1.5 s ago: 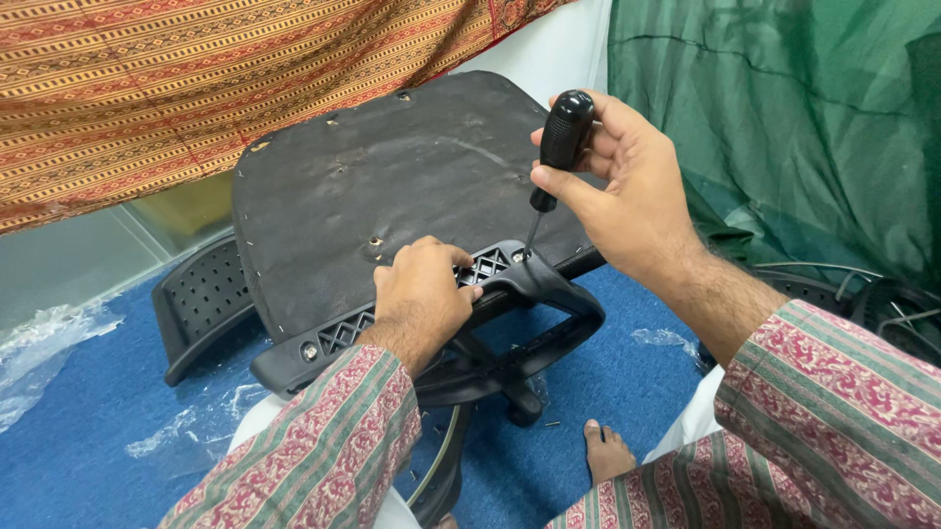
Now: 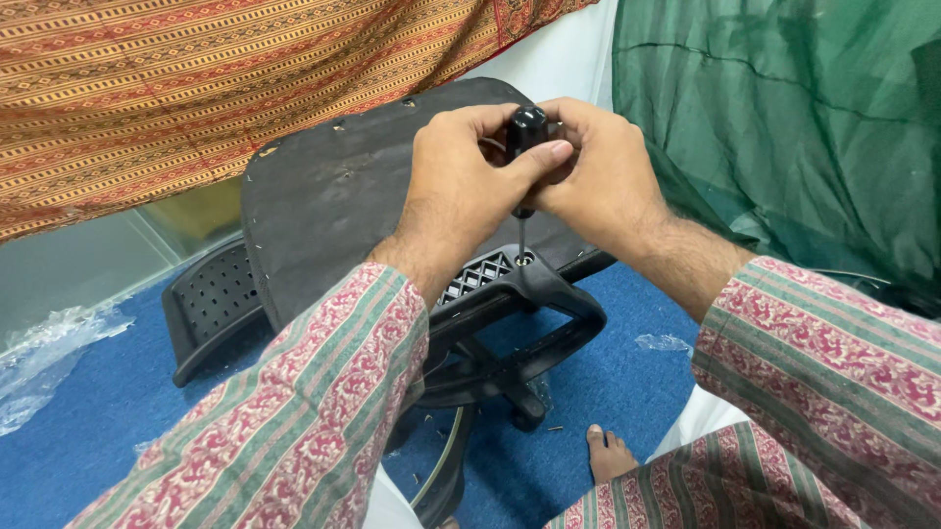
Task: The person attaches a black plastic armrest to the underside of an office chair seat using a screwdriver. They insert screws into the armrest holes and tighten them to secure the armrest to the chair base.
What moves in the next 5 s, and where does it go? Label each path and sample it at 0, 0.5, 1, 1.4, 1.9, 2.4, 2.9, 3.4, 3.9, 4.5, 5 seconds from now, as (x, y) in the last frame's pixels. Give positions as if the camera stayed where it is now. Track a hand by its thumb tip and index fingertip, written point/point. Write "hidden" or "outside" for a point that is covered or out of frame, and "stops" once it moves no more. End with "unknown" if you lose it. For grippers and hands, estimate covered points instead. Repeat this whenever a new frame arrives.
left hand: (558, 155)/(542, 136) (546, 140)/(538, 134) (553, 139)/(537, 121) (548, 134)/(554, 122) (561, 167)/(536, 140) (563, 170)/(546, 141) (542, 141)/(534, 125) (543, 138)/(545, 128) (550, 151)/(537, 147) (548, 155)/(528, 123) (564, 153)/(539, 121)
right hand: (521, 183)/(526, 128) (522, 204)/(525, 167) (523, 219)/(539, 197) (524, 223)/(526, 204) (535, 206)/(555, 205) (527, 207)/(527, 199) (515, 205)/(505, 189) (518, 207)/(524, 196) (532, 209)/(542, 192) (517, 208)/(513, 199) (526, 205)/(547, 191)

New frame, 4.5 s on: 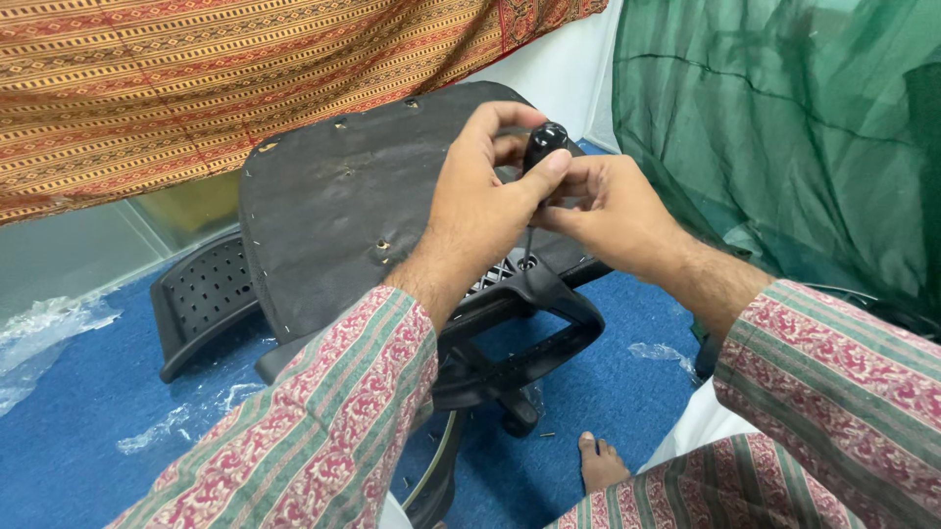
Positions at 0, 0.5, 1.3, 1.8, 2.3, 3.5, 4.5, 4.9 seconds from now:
left hand: (561, 159)/(541, 126) (577, 158)/(553, 124) (557, 146)/(552, 123) (576, 169)/(555, 146) (557, 153)/(553, 138) (544, 144)/(537, 120) (559, 155)/(549, 131) (552, 136)/(561, 143)
right hand: (526, 210)/(522, 202) (533, 208)/(555, 194) (523, 216)/(531, 201) (544, 213)/(569, 206) (530, 217)/(546, 201) (532, 215)/(525, 199) (535, 224)/(527, 205) (528, 222)/(539, 200)

